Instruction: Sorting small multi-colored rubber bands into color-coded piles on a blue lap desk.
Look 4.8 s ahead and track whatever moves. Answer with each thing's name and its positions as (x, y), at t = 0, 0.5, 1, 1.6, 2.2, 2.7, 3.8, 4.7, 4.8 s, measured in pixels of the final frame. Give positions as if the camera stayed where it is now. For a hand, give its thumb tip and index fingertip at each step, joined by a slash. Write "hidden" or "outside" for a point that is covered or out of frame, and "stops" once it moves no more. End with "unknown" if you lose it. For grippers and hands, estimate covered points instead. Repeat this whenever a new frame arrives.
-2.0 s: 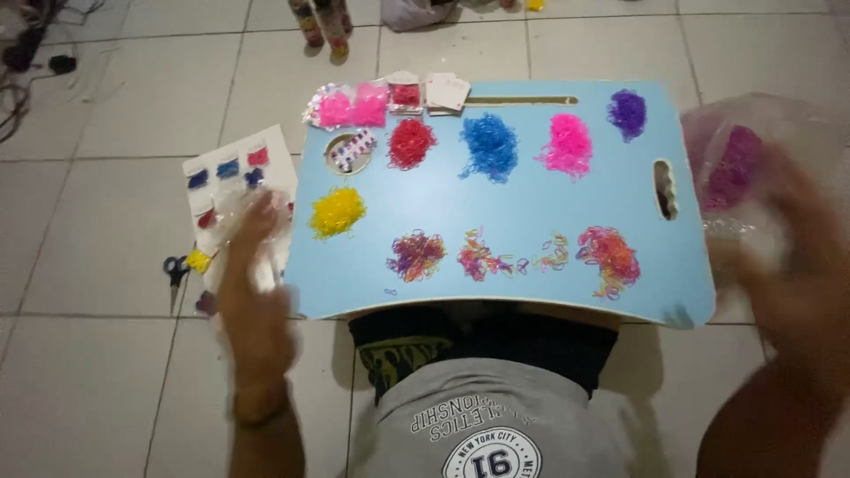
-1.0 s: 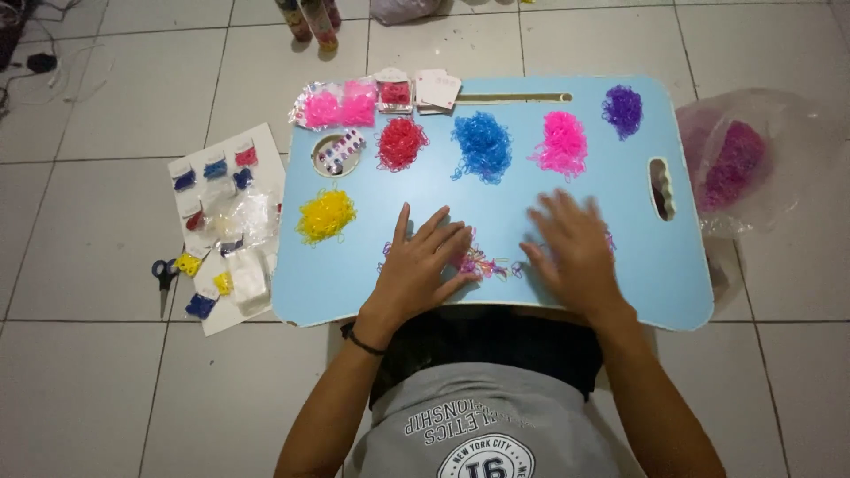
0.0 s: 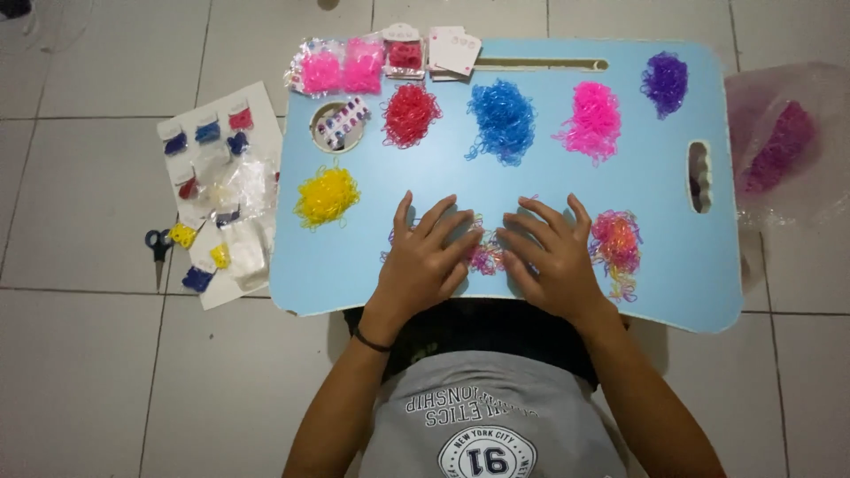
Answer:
loose bunch of mixed-color rubber bands: (483, 255) (486, 258) (486, 256) (483, 259) (482, 262) (484, 262) (498, 271) (496, 263) (499, 264)
left hand: (466, 256)/(483, 232) (464, 252)/(476, 230) (466, 257)/(481, 246) (457, 249)/(465, 234) (466, 246)/(465, 239) (443, 240)/(452, 232) (501, 248)/(506, 240) (469, 261)/(478, 243) (488, 267)/(487, 234)
right hand: (501, 251)/(492, 234) (507, 247)/(501, 230) (501, 256)/(494, 242) (499, 255)/(497, 247) (501, 253)/(497, 240) (502, 252)/(498, 239) (508, 248)/(505, 246) (535, 231)/(530, 228) (533, 234)/(528, 229)

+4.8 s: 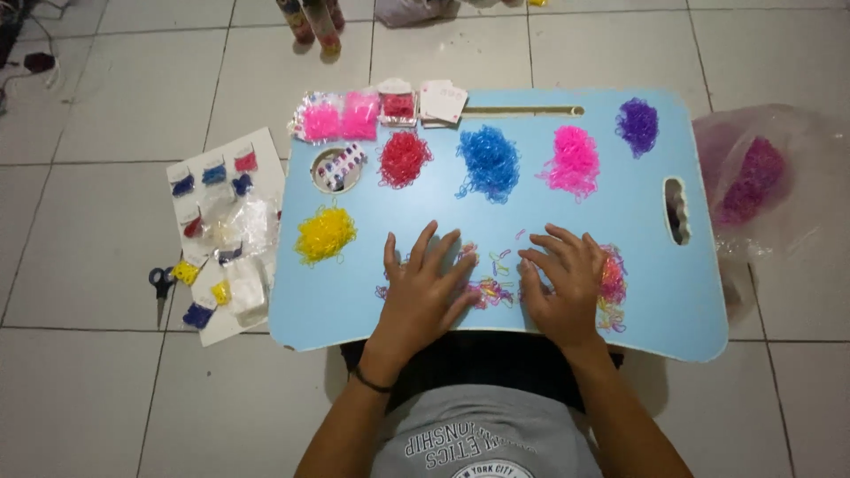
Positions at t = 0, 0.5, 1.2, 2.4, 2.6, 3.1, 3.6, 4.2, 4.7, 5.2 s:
loose bunch of mixed-color rubber bands: (487, 288) (473, 270) stops
left hand: (479, 291)/(478, 260) (458, 288)/(467, 274) (460, 295)/(472, 280) (457, 296)/(466, 287) (460, 297)/(475, 282) (449, 287)/(459, 270) (452, 289)/(461, 275) (457, 293)/(467, 280) (456, 295)/(465, 279) (456, 295)/(470, 274)
right hand: (521, 259)/(516, 254) (488, 285)/(481, 276) (489, 280)/(484, 272) (482, 293)/(482, 287) (481, 294)/(480, 288) (492, 277)/(489, 266) (476, 296)/(478, 282) (471, 302)/(469, 279) (488, 283)/(490, 275) (473, 298)/(475, 277)

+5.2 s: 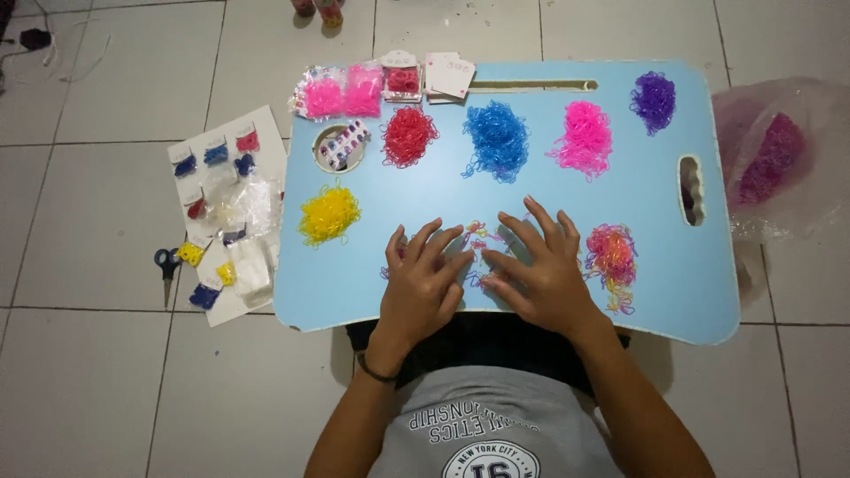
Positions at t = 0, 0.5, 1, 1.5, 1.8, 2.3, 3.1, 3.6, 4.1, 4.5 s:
loose bunch of mixed-color rubber bands: (479, 250) (478, 251) (480, 248) (480, 248) (484, 249) (484, 251) (488, 262) (497, 266) (498, 271) (488, 279)
left hand: (462, 275)/(476, 255) (460, 274)/(471, 255) (465, 280)/(481, 262) (465, 281)/(483, 265) (467, 281)/(481, 265) (466, 281)/(484, 253) (460, 271)/(467, 247) (484, 252)/(500, 228) (469, 248)/(477, 227) (475, 262)/(487, 234)
right hand: (480, 279)/(481, 257) (481, 280)/(487, 262) (482, 280)/(481, 264) (483, 278)/(483, 262) (488, 270)/(490, 259) (489, 270)/(490, 256) (509, 253)/(510, 247) (513, 260)/(508, 261) (522, 250)/(514, 246) (500, 269)/(486, 258)

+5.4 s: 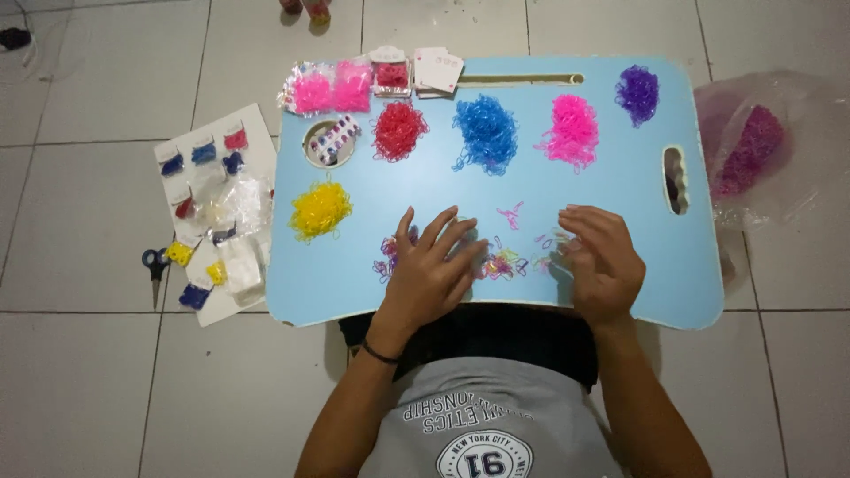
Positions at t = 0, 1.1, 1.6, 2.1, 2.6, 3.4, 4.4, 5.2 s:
left hand: (476, 266)/(488, 244) (474, 264)/(486, 241) (469, 258)/(481, 233) (468, 269)/(479, 250) (466, 264)/(481, 244) (482, 276)/(488, 262) (480, 270)/(482, 256) (480, 270)/(486, 244)
right hand: (578, 236)/(559, 221) (538, 232)/(529, 224) (475, 330)/(476, 327) (460, 311)/(460, 305) (472, 311)/(471, 303) (483, 359)/(481, 341) (503, 282)/(494, 263) (495, 294)/(488, 259)

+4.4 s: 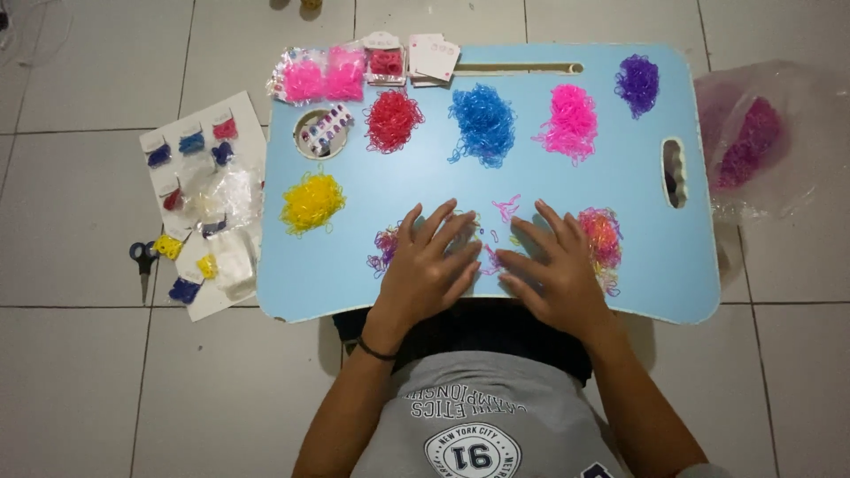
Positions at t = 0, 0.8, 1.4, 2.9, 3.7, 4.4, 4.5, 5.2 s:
right hand: (502, 276)/(493, 257) (493, 287)/(487, 252) (488, 290)/(484, 246) (495, 267)/(509, 223) (506, 277)/(495, 261) (488, 291)/(482, 252) (495, 271)/(502, 225) (522, 259)/(517, 247)

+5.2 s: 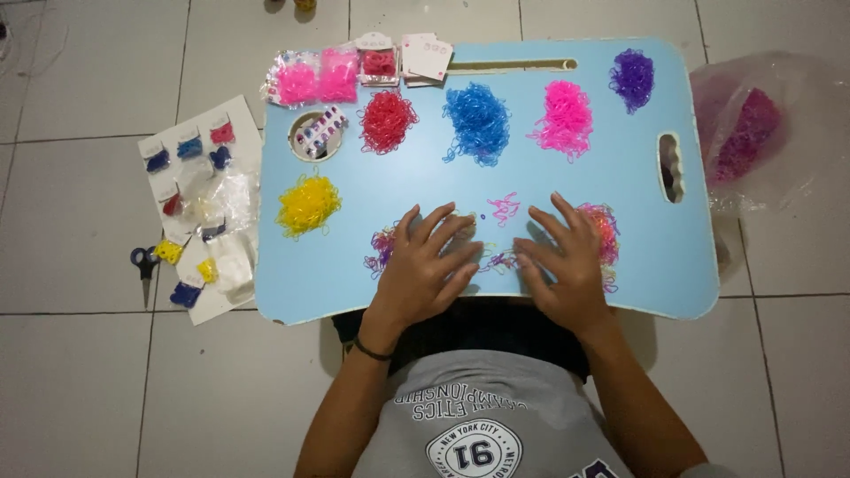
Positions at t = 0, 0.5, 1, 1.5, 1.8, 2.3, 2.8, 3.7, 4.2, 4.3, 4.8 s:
loose bunch of mixed-color rubber bands: (486, 252) (487, 253) (482, 249) (471, 239) (464, 237) (465, 238) (465, 239) (468, 241) (465, 238) stops
left hand: (478, 266)/(484, 246) (486, 277)/(488, 251) (484, 274)/(488, 250) (480, 280)/(489, 262) (450, 239)/(456, 216) (444, 251)/(459, 258) (456, 261)/(471, 261) (459, 268)/(470, 267) (456, 267)/(468, 264) (454, 265)/(467, 263) (430, 248)/(451, 226)
right hand: (517, 255)/(512, 244) (526, 257)/(513, 253) (536, 253)/(516, 245) (520, 259)/(504, 248) (501, 281)/(487, 274) (504, 262)/(496, 245) (487, 286)/(477, 264) (493, 275)/(492, 265) (484, 275)/(492, 274) (483, 274)/(491, 272) (534, 237)/(530, 218)

